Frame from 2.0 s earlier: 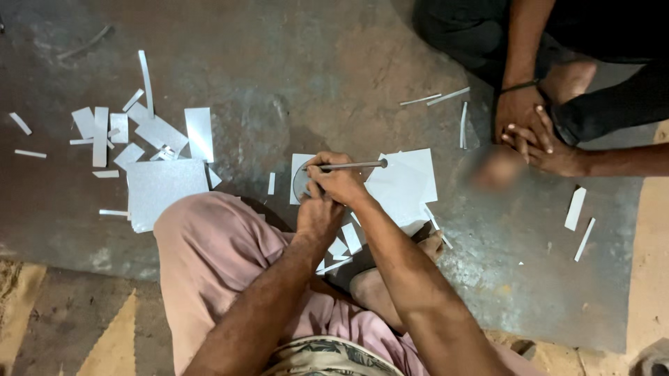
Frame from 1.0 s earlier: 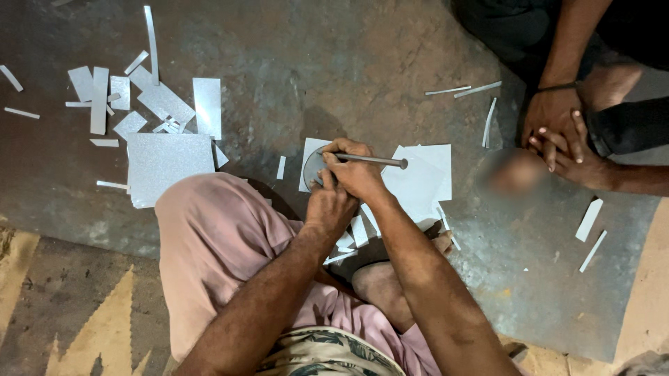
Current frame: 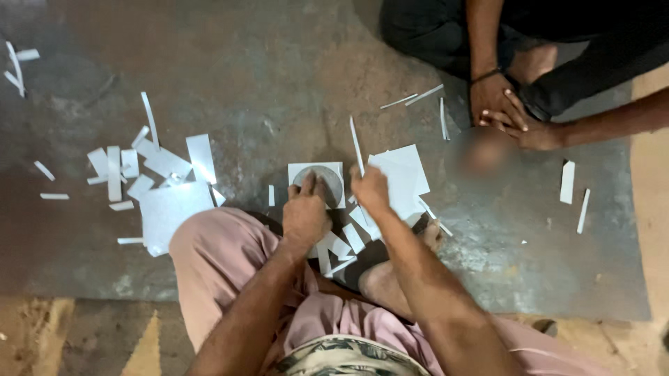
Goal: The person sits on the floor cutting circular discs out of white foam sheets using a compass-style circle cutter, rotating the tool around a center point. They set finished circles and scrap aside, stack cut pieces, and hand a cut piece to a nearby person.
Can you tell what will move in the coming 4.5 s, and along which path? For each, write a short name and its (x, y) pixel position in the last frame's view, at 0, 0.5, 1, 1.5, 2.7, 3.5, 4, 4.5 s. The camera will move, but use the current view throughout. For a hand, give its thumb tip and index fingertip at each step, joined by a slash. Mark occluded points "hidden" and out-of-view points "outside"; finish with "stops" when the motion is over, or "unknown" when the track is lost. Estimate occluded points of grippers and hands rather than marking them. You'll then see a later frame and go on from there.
long metal scribing nail: (358, 148) (390, 161) (477, 164) (481, 162) (354, 176) (356, 202) (331, 175) (327, 165)
round metal template with V-notch: (318, 187) (366, 171) (434, 156) (431, 146) (314, 180) (331, 212) (315, 186) (313, 179)
silvery-white rectangular sheet: (316, 186) (354, 179) (383, 181) stops
silvery-white rectangular sheet: (177, 212) (177, 212) (158, 207) (126, 188) (268, 221) (331, 216) (316, 186) (313, 177)
left hand: (322, 217)/(321, 185) (195, 179)/(157, 159) (159, 226)/(117, 212) (87, 200)/(90, 220) (285, 213)/(308, 191) (313, 255)/(306, 208) (300, 214)/(291, 174) (299, 203)/(290, 167)
right hand: (352, 165)/(352, 166) (378, 179)/(382, 177) (461, 176)/(461, 174) (463, 185)/(463, 184) (348, 219)/(364, 208) (355, 222)/(366, 203) (335, 213)/(338, 171) (330, 199)/(330, 160)

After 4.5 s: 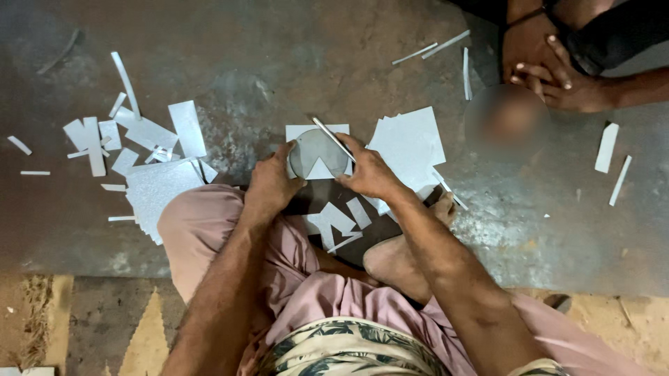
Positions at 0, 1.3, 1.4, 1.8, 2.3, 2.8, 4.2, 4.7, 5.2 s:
long metal scribing nail: (334, 140) (401, 118) (406, 125) (344, 123) (287, 137) (295, 104) (366, 181) (346, 238) (337, 213)
left hand: (303, 184)/(291, 142) (335, 189)/(332, 164) (334, 191)/(332, 168) (342, 190)/(342, 154) (342, 186)/(343, 154) (339, 195)/(341, 151) (303, 162)/(315, 160) (314, 161)/(327, 158) (326, 167)/(324, 160)
right hand: (339, 180)/(338, 133) (380, 109)/(385, 123) (382, 113)/(377, 123) (314, 144)/(307, 140) (294, 168)/(290, 166) (289, 139)/(285, 136) (347, 162)/(347, 171) (328, 226)/(330, 225) (320, 207)/(324, 206)

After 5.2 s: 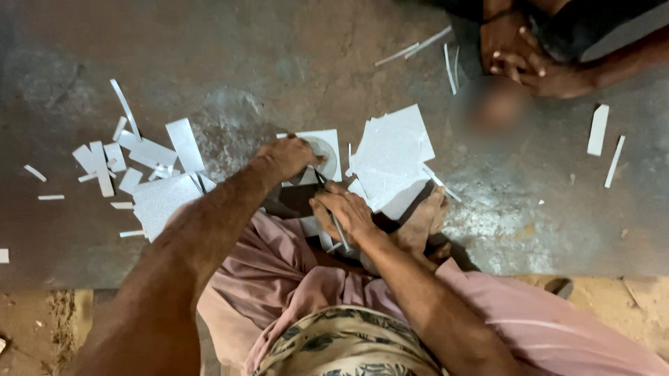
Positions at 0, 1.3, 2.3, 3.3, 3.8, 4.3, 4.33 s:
long metal scribing nail: (331, 211) (351, 209) (318, 107) (377, 162) (370, 154) (368, 144) (369, 144)
left hand: (319, 168)/(318, 162) (328, 181)/(326, 172) stops
right hand: (315, 206)/(319, 205) (345, 201)/(343, 196) (296, 136)/(294, 133) (339, 152)/(337, 148) (335, 146)/(336, 145) (334, 143)/(336, 144) (332, 141)/(334, 142)

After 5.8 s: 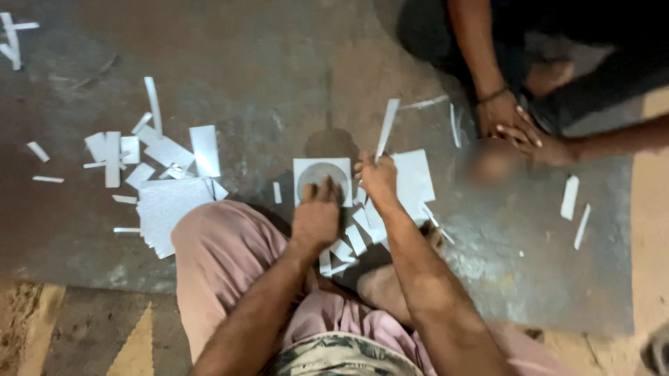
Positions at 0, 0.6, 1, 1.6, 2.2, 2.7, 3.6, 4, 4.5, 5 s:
long metal scribing nail: (385, 134) (391, 176) (428, 191) (416, 179) (387, 214) (400, 212) (367, 233) (363, 238) (358, 223) (343, 174)
round metal template with V-notch: (323, 185) (367, 187) (402, 197) (374, 189) (340, 223) (365, 233) (340, 232) (342, 242) (338, 225) (323, 179)
silvery-white rectangular sheet: (322, 183) (349, 190) (392, 190) stops
silvery-white rectangular sheet: (176, 210) (176, 210) (169, 204) (231, 196) (335, 215) (364, 221) (329, 227) (339, 234) (336, 222) (322, 179)
left hand: (330, 215)/(335, 182) (228, 187)/(203, 160) (172, 224)/(114, 207) (206, 210)/(203, 194) (317, 233)/(317, 209) (342, 275)/(339, 226) (315, 253)/(308, 222) (319, 278)/(318, 226) (314, 260)/(314, 210) (307, 204)/(303, 162)
right hand: (362, 147)/(358, 158) (378, 195)/(380, 196) (417, 205)/(424, 214) (396, 208)/(404, 192) (379, 244)/(395, 216) (394, 242)/(410, 218) (351, 275)/(375, 229) (355, 277)/(378, 227) (355, 262)/(373, 215) (343, 206)/(348, 171)

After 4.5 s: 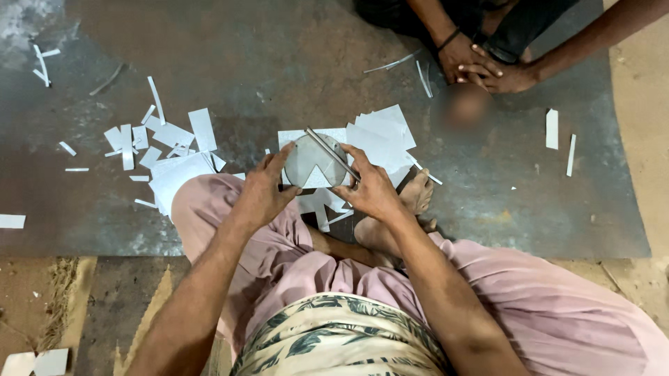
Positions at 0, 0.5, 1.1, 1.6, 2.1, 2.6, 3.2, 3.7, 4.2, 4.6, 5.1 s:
long metal scribing nail: (333, 155) (322, 129) (320, 127) (319, 128) (317, 128) (317, 128) (321, 132) (365, 82) (284, 127) (277, 117) (343, 103)
round metal template with V-notch: (316, 160) (305, 138) stops
silvery-white rectangular sheet: (315, 159) (304, 136) stops
left hand: (298, 192)/(290, 143) (293, 161)/(284, 125) (292, 162)/(283, 125) (292, 163)/(283, 131) (291, 165)/(287, 141) (288, 162)/(288, 139) (315, 156)/(313, 144) (328, 157)/(321, 136) (330, 162)/(325, 149) (328, 165)/(323, 142) (324, 158)/(319, 135)
right hand: (337, 191)/(346, 146) (326, 158)/(327, 127) (324, 154)/(324, 125) (323, 153)/(322, 124) (322, 153)/(322, 126) (323, 155)/(322, 129) (338, 154)/(332, 128) (323, 83)/(314, 95) (288, 146)/(282, 146) (278, 136)/(275, 137) (314, 114)/(313, 114)

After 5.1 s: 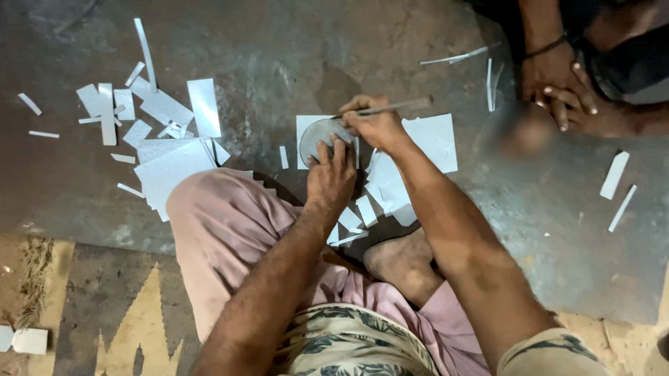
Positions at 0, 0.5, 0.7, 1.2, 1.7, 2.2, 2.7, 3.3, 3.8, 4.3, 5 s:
long metal scribing nail: (383, 109) (395, 199) (399, 191) (376, 164) (354, 223) (343, 197) (366, 232) (314, 236) (382, 206) (311, 131) (368, 114)
left hand: (346, 170)/(346, 141) (335, 160)/(336, 148) (324, 150)/(331, 146) (322, 148)/(328, 142) (317, 147)/(342, 143) (320, 147)/(343, 144) (336, 148)/(333, 139) (316, 145)/(343, 145) (344, 167)/(342, 148) (346, 177)/(347, 160) (340, 176)/(346, 144)
right hand: (345, 115)/(343, 113) (364, 179)/(371, 172) (380, 182)/(381, 165) (364, 152)/(361, 169) (339, 219)/(343, 222) (330, 193)/(334, 197) (350, 215)/(357, 224) (306, 231)/(301, 220) (358, 200)/(356, 199) (306, 160)/(298, 158) (341, 118)/(339, 114)

